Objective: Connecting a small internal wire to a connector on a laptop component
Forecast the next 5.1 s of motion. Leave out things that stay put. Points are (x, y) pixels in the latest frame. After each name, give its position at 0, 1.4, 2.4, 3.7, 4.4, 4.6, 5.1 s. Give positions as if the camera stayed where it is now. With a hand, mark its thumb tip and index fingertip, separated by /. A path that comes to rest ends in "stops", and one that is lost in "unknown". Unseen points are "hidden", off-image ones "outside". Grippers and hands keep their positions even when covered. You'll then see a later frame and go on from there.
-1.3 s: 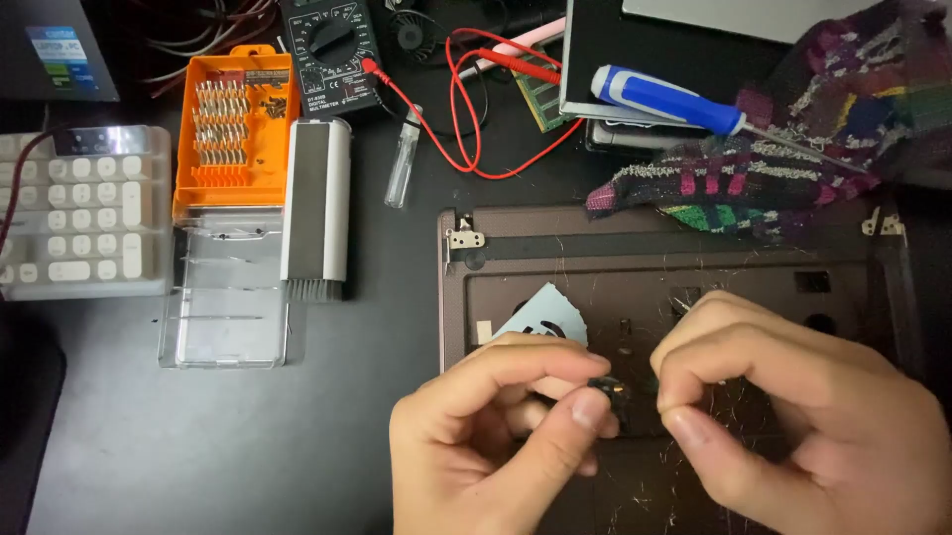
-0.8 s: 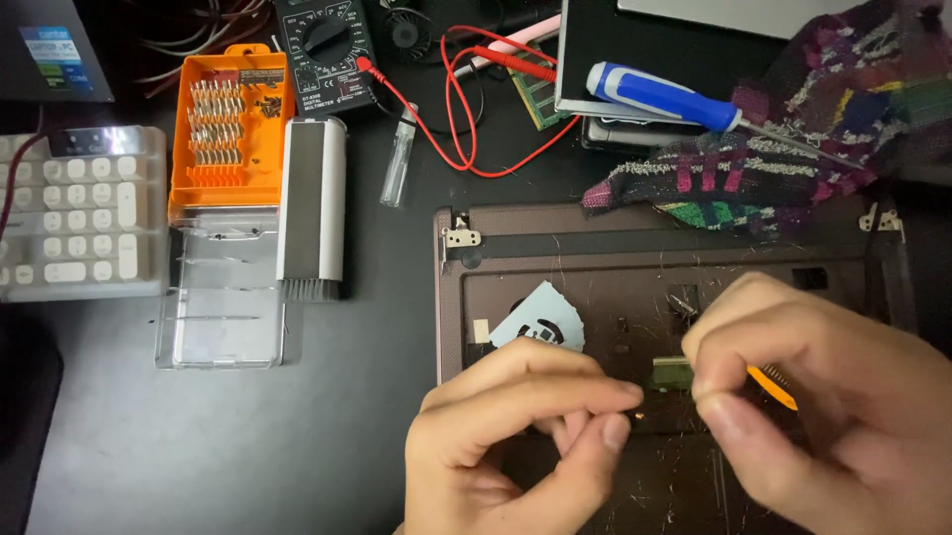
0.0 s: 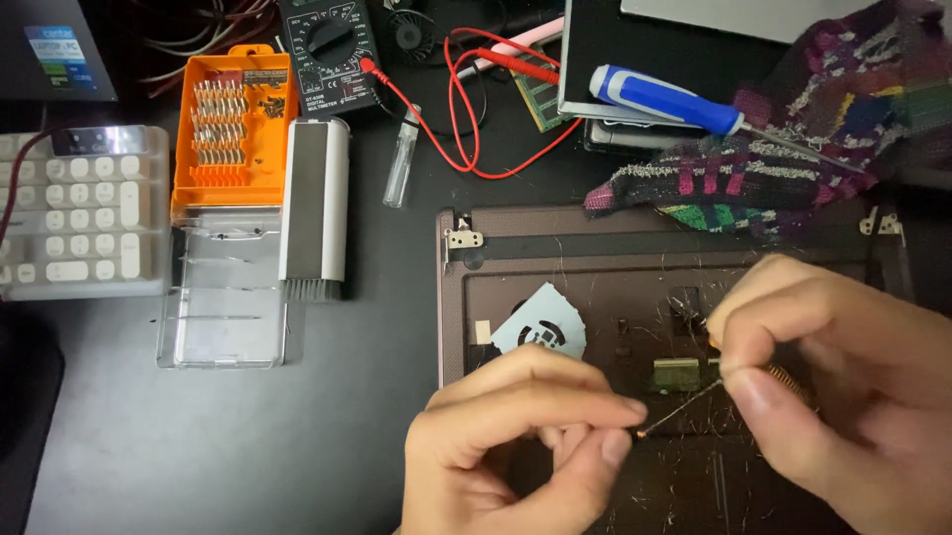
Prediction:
small black motor stator with copper coils: (632, 432) (601, 408) (846, 358) outside outside hidden outside
thin copper wire: (683, 406) (688, 355) hidden hidden (927, 311) (894, 296) (925, 307)
left hand: (635, 427)/(645, 415) (590, 399)/(604, 394) outside/(942, 408) unknown
right hand: (734, 374)/(732, 386) (777, 307)/(763, 300) (836, 346)/(828, 306) outside outside (944, 355)/(943, 354) outside

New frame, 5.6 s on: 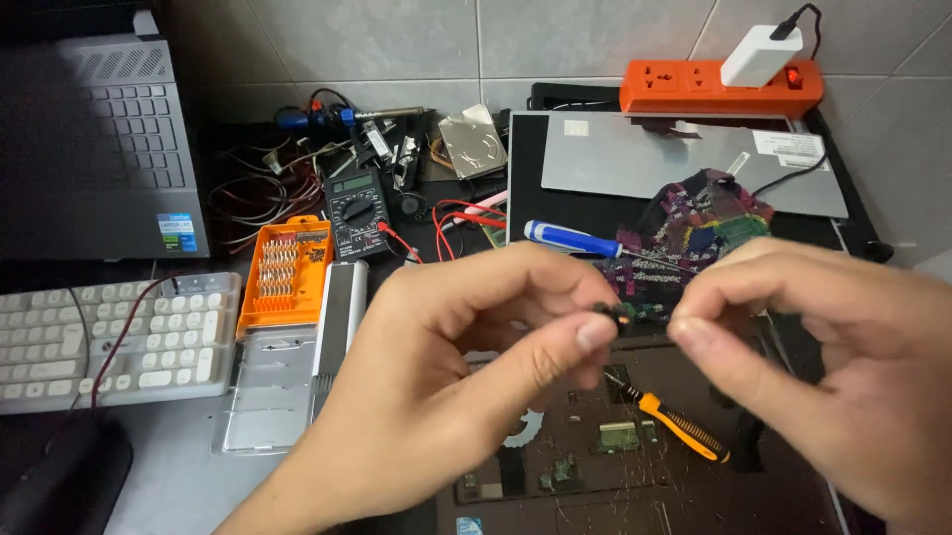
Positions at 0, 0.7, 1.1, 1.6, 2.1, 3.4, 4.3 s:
small black motor stator with copper coils: (611, 314) (595, 298) (606, 350) (587, 334) (600, 350) (589, 312) (583, 310)
thin copper wire: (649, 322) (644, 332) (682, 329) hidden hidden (612, 338) (624, 320)
left hand: (606, 330)/(616, 327) (590, 315)/(596, 307) (597, 351)/(599, 352) (579, 336)/(569, 350) (590, 351)/(595, 348) (586, 322)/(583, 321) (582, 321)/(580, 331)
right hand: (682, 323)/(681, 338) (684, 356)/(690, 361) (755, 304)/(760, 298) (748, 308)/(752, 218) (620, 350)/(624, 354) (646, 368)/(635, 367) (666, 332)/(659, 339)

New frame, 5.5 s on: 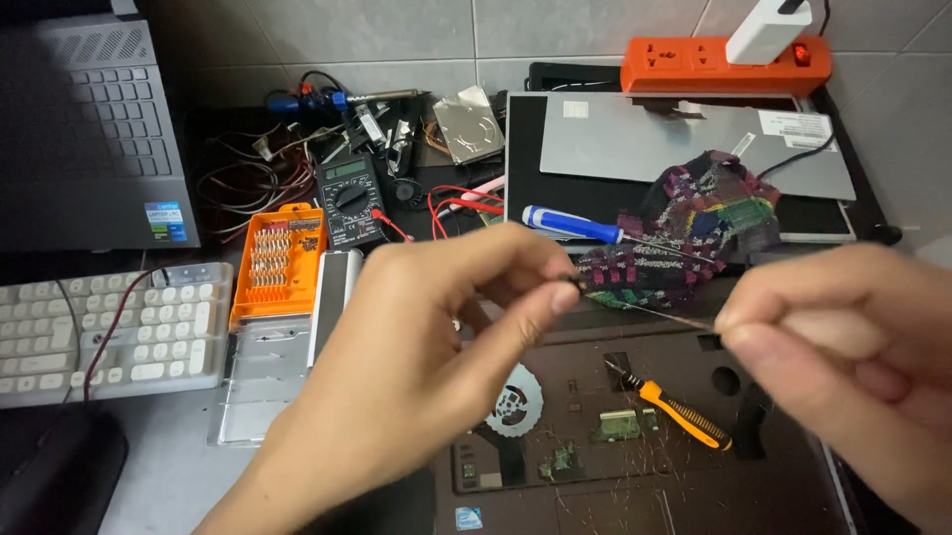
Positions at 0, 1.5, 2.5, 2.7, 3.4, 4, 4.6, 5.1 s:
small black motor stator with copper coils: (574, 281) (568, 293) (608, 307) (610, 304) (603, 313) (607, 321) (611, 337) (589, 286)
thin copper wire: (660, 314) hidden hidden hidden (619, 319) (627, 320) (642, 322) (626, 301)
left hand: (567, 295)/(563, 297) (565, 305)/(558, 317) (606, 320)/(606, 314) (607, 320)/(608, 316) (601, 330)/(596, 330) (608, 334)/(602, 340) (609, 350)/(605, 350) (590, 307)/(586, 300)
right hand: (735, 327)/(726, 321) (743, 319)/(697, 270) (633, 328)/(620, 328) (636, 325)/(630, 328) (645, 322)/(632, 334) (659, 314)/(647, 318) (678, 303)/(664, 299) (669, 312)/(657, 321)

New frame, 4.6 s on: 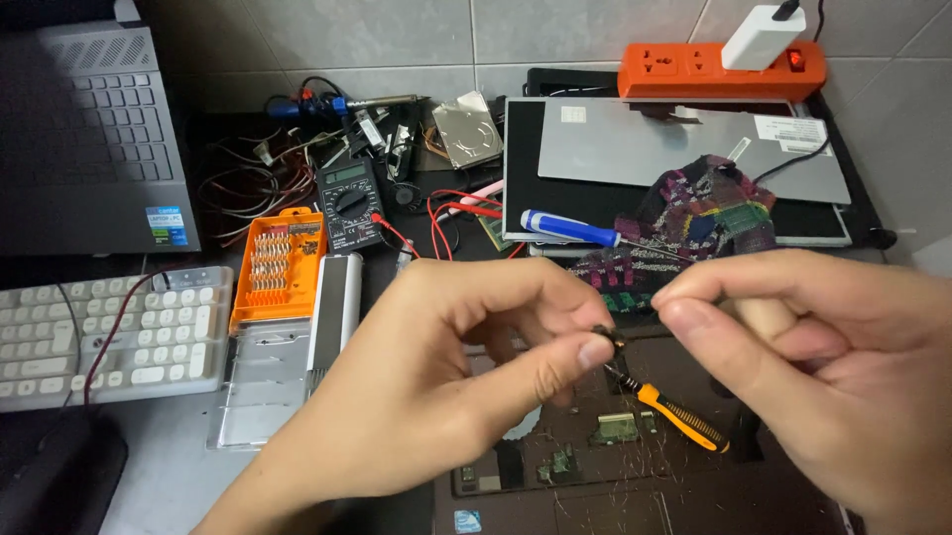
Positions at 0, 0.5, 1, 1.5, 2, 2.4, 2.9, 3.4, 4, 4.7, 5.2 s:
small black motor stator with copper coils: (608, 337) (586, 287) (580, 271) (611, 353) (583, 293) (567, 288) (594, 364) (516, 215) (557, 319) (581, 319) (577, 318)
thin copper wire: (640, 322) (623, 302) (635, 295) (660, 314) (629, 313) (657, 293) (644, 308) (584, 266) hidden hidden hidden
left hand: (606, 349)/(603, 350) (587, 308)/(583, 301) (573, 286)/(573, 289) (611, 369)/(606, 362) (572, 312)/(579, 305) (567, 301)/(562, 315) (589, 376)/(579, 389) (511, 233)/(514, 234) (555, 332)/(543, 349) (583, 339)/(577, 358) (581, 339)/(573, 349)
right hand: (675, 303)/(661, 300) (665, 313)/(654, 321) (695, 305)/(683, 297) (712, 269)/(705, 263) (670, 331)/(657, 326) (742, 286)/(733, 273) (686, 250)/(677, 248) (644, 303)/(638, 302) (699, 251)/(668, 177) (599, 338)/(573, 294) (597, 338)/(593, 340)

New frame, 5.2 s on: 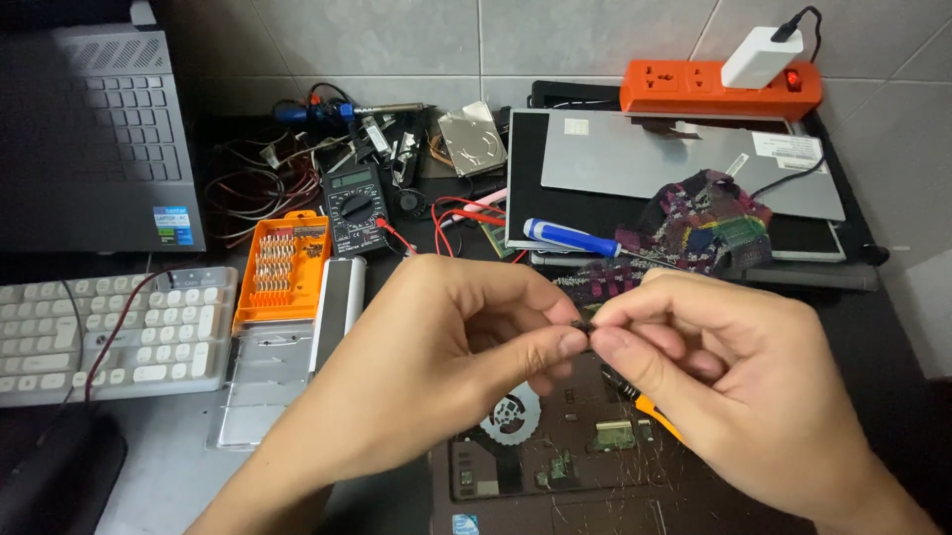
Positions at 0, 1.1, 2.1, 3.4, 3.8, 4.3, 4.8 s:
small black motor stator with copper coils: (583, 325) (603, 336) (602, 348) (600, 345) (566, 281) (585, 365) (556, 273)
thin copper wire: hidden (617, 330) (635, 332) (632, 330) (642, 327) (644, 322) hidden
left hand: (587, 346)/(580, 356) (600, 346)/(597, 362) (600, 361)/(590, 371) (593, 360)/(594, 358) (562, 287)/(553, 308) (578, 375)/(562, 396) (544, 278)/(543, 289)
right hand: (602, 346)/(597, 347) (638, 327)/(631, 327) (665, 308)/(662, 317) (662, 307)/(657, 315) (693, 364)/(685, 346) (702, 267)/(699, 260) (638, 363)/(650, 373)

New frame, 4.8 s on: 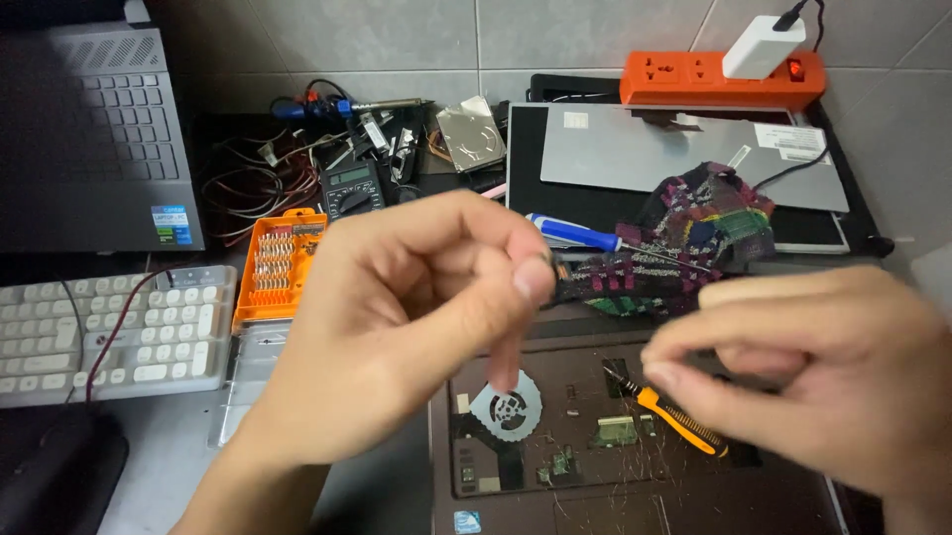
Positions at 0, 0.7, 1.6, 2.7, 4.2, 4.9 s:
small black motor stator with copper coils: (556, 270) (573, 350) (590, 337) (608, 337) (608, 384) (593, 352)
thin copper wire: hidden hidden hidden (622, 330) (642, 351) (621, 341)
left hand: (544, 276)/(543, 287) (563, 360)/(549, 384) (584, 350)/(581, 354) (603, 345)/(595, 355) (610, 398)/(593, 407) (589, 360)/(585, 358)
right hand: (640, 361)/(653, 371) (745, 245)/(715, 179) (613, 353)/(615, 361) (641, 317)/(638, 326) (684, 313)/(680, 333) (657, 328)/(653, 323)

